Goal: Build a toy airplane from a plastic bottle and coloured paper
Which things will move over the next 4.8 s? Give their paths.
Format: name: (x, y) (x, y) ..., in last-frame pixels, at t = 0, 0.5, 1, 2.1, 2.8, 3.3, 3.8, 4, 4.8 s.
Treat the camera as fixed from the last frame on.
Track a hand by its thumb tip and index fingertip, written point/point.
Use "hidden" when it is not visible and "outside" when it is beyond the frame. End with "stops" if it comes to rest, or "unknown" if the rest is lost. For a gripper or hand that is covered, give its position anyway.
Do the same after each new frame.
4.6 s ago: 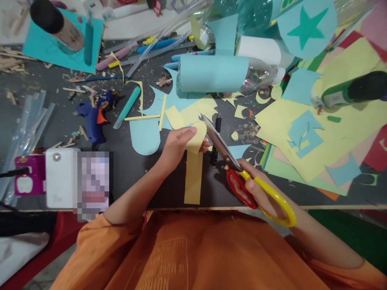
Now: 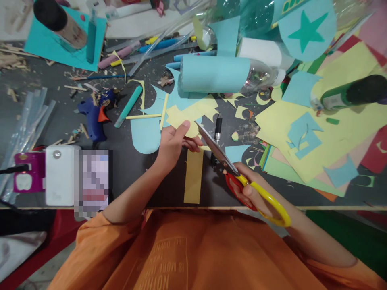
scissors with red and yellow handles: hidden (267, 149) (275, 131) (280, 133) stops
yellow paper strip with rounded ends: (190, 129) (161, 117) (141, 112) (205, 125) (210, 122) (213, 134) (206, 139) (208, 143) (192, 126)
black marker pen: (216, 137) (216, 137) (216, 137) (216, 137) (216, 137) (216, 137) (216, 137) (216, 137) (233, 118)
left hand: (192, 119)/(193, 142) (166, 109)/(176, 109) (152, 100)/(155, 106) (191, 119)/(186, 125) (203, 132)/(194, 124) (211, 145)/(207, 126) (205, 137)/(205, 126) (199, 140)/(201, 141) (194, 122)/(184, 127)

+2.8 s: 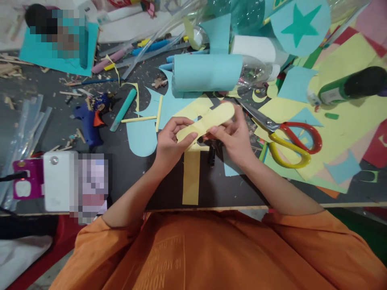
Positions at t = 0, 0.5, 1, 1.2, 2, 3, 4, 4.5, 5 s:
yellow paper strip with rounded ends: (205, 123) (208, 134) (201, 140) (204, 144) (186, 127) (198, 134) (206, 133) stops
black marker pen: (212, 151) (212, 151) (212, 151) (212, 151) (227, 118) stops
left hand: (198, 133)/(189, 125) (207, 145)/(202, 127) (200, 138)/(200, 127) (195, 141)/(196, 142) (188, 123)/(179, 129) (200, 135)/(194, 142) (197, 134)/(193, 141) (198, 134)/(190, 139) (191, 131)/(192, 133)
right hand: (207, 126)/(217, 104) (202, 132)/(204, 130) (201, 138)/(204, 127) (199, 143)/(206, 130) (216, 127)/(212, 117) (205, 136)/(208, 127) (207, 129)/(214, 139) stops

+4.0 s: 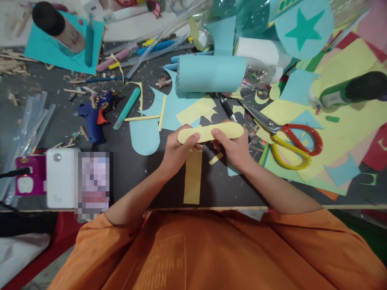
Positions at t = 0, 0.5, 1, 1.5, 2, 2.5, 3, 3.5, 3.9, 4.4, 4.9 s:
yellow paper strip with rounded ends: (209, 133) (208, 134) (209, 134) (210, 136) (209, 137) (211, 140) (208, 135) (213, 128) (215, 122) stops
blue hot glue gun: (93, 116) (93, 116) (93, 116) (93, 116) (93, 116) (93, 116) (93, 116) (85, 98) (132, 96) (158, 124) (172, 130)
left hand: (200, 133)/(196, 140) (202, 134)/(193, 138) (195, 130)/(195, 132) (207, 142)/(202, 136) (206, 140)/(200, 140) (207, 142)/(201, 142) (148, 115)/(148, 116) (108, 119)/(78, 111) (154, 117)/(142, 115) (174, 135)/(170, 135) (175, 139)/(170, 144)
right hand: (210, 129)/(216, 139) (209, 131)/(215, 139) (209, 132)/(215, 139) (206, 137)/(211, 140) (205, 137)/(211, 141) (207, 137)/(209, 146) (211, 129)/(214, 142) (216, 122)/(217, 133) (221, 116)/(219, 130) (221, 113)/(219, 127) (222, 112)/(219, 128)

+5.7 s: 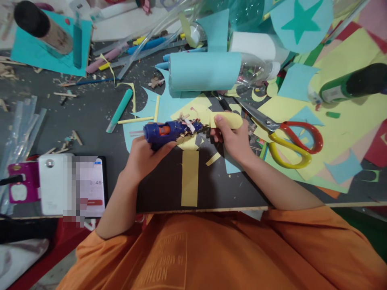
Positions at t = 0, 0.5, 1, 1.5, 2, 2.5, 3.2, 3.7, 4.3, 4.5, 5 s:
yellow paper strip with rounded ends: (211, 120) (210, 122) (209, 123) (208, 124) (208, 125) (209, 123) (209, 122) (214, 120) (202, 130) stops
blue hot glue gun: (167, 134) (165, 133) (163, 131) (161, 130) (124, 111) (76, 111) (88, 117) stops
left hand: (171, 141)/(162, 153) (170, 141)/(162, 151) (169, 140)/(156, 152) (168, 138)/(158, 149) (137, 122)/(125, 120) (82, 116)/(47, 104) (198, 124)/(197, 121) (188, 127)/(175, 129) (198, 130)/(179, 141) stops
right hand: (215, 114)/(214, 130) (214, 116)/(214, 131) (212, 119)/(213, 132) (212, 120)/(212, 133) (212, 120)/(211, 133) (213, 118)/(212, 131) (215, 117)/(213, 132) (231, 112)/(231, 124) (209, 128)/(218, 143) (207, 129)/(217, 144) (205, 131)/(216, 144)

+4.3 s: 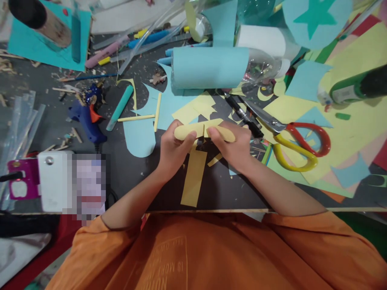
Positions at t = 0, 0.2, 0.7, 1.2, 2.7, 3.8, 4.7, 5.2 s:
yellow paper strip with rounded ends: (204, 130) (204, 130) (202, 131) (202, 131) (206, 134) (210, 138) stops
left hand: (200, 129)/(181, 141) (202, 131)/(181, 141) (201, 132)/(182, 142) (202, 132)/(182, 142) (199, 132)/(201, 133) (200, 133)/(199, 135) (200, 131)/(198, 135) (203, 132)/(195, 127)
right hand: (212, 127)/(221, 144) (210, 128)/(220, 144) (207, 131)/(218, 145) (207, 130)/(220, 145) (206, 134)/(216, 148) (206, 136)/(206, 139) stops

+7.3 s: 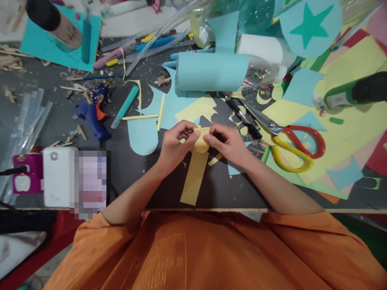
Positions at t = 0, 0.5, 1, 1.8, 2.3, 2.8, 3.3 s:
left hand: (202, 133)/(197, 136) (203, 136)/(199, 140) (201, 134)/(197, 138) (203, 136)/(199, 140) (200, 133)/(197, 138) (194, 125)/(193, 129) (203, 135)/(199, 140)

